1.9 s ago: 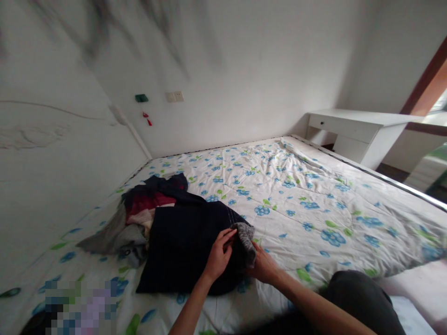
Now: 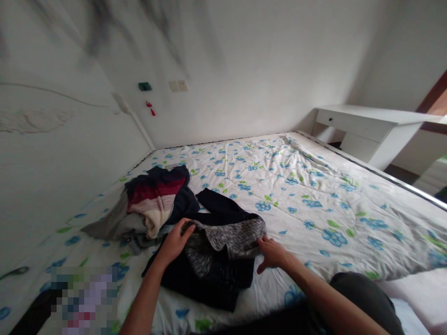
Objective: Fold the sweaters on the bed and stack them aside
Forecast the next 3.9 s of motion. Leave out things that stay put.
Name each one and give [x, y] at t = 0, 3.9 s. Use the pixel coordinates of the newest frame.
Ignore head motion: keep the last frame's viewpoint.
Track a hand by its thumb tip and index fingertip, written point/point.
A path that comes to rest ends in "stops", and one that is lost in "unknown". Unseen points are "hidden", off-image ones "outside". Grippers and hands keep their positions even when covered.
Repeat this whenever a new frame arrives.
navy sweater with grey speckled yoke: [213, 261] [251, 256]
left hand: [196, 228]/[194, 225] [195, 270]/[185, 278]

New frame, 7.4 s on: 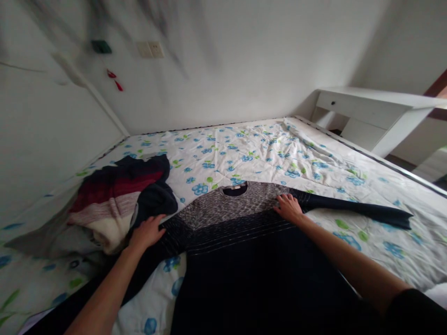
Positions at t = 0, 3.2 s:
left hand: [163, 227]/[164, 217] [188, 268]/[184, 248]
right hand: [275, 207]/[276, 199] [354, 194]/[352, 187]

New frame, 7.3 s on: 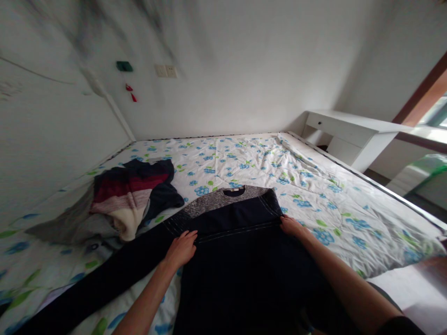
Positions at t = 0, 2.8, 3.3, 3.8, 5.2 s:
navy sweater with grey speckled yoke: [243, 261] hidden [258, 273] [240, 253] [240, 253]
right hand: [282, 225]/[278, 222] [263, 252]/[257, 240] [270, 248]/[265, 242] [268, 210]/[270, 207] [271, 215]/[271, 215]

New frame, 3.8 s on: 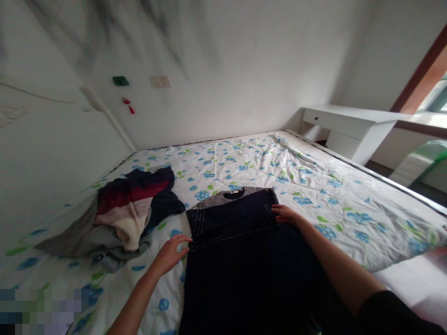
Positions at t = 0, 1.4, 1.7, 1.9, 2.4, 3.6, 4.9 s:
navy sweater with grey speckled yoke: [243, 256] [243, 256] [244, 255] [243, 252] [243, 251] [238, 252] [236, 250]
left hand: [190, 251]/[191, 246] [189, 256]/[194, 247] [191, 239]/[186, 240] [185, 228]/[186, 231] [200, 215]/[196, 214] unknown
right hand: [269, 210]/[270, 208] [271, 216]/[272, 216] [273, 213]/[276, 204] [272, 208]/[278, 203] [264, 205]/[266, 203] [297, 267]/[303, 260] [286, 244]/[295, 240]

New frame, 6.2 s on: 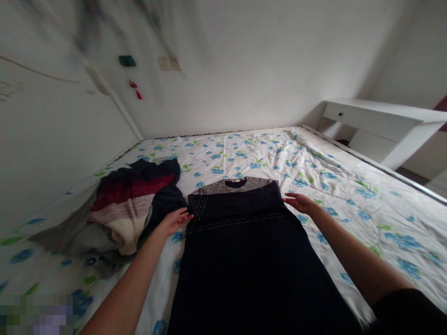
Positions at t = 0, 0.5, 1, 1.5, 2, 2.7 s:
navy sweater with grey speckled yoke: [246, 249] [247, 249] [246, 266] stops
left hand: [189, 210]/[187, 209] [199, 198]/[198, 193] [187, 240]/[185, 246] [182, 286]/[179, 270] [174, 285]/[174, 263] [193, 325]/[203, 323]
right hand: [283, 195]/[284, 196] [269, 187]/[275, 185] [295, 224]/[299, 227] [294, 251]/[297, 238] [304, 262]/[307, 252] unknown

